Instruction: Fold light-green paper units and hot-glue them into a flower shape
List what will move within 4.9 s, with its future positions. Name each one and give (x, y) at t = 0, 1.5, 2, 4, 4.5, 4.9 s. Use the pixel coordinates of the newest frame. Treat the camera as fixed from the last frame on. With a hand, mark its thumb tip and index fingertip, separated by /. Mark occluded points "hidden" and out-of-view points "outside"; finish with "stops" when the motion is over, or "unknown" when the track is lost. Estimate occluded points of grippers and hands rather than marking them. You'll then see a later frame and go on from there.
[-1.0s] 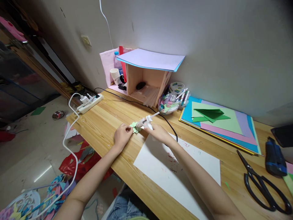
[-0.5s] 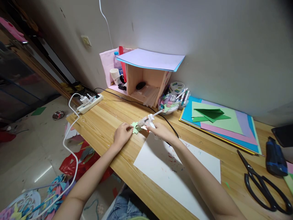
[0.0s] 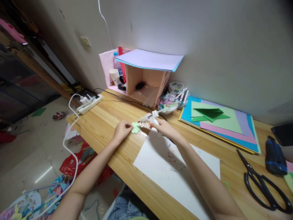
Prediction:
white hot glue gun: (151, 118) (154, 114) (159, 111) (150, 120) stops
left hand: (132, 127)/(132, 127) (133, 126)/(130, 117) (139, 125)/(138, 121) (135, 127)/(135, 129) stops
right hand: (150, 123)/(151, 128) (154, 119)/(154, 125) (158, 116)/(158, 122) (150, 125)/(154, 131) stops

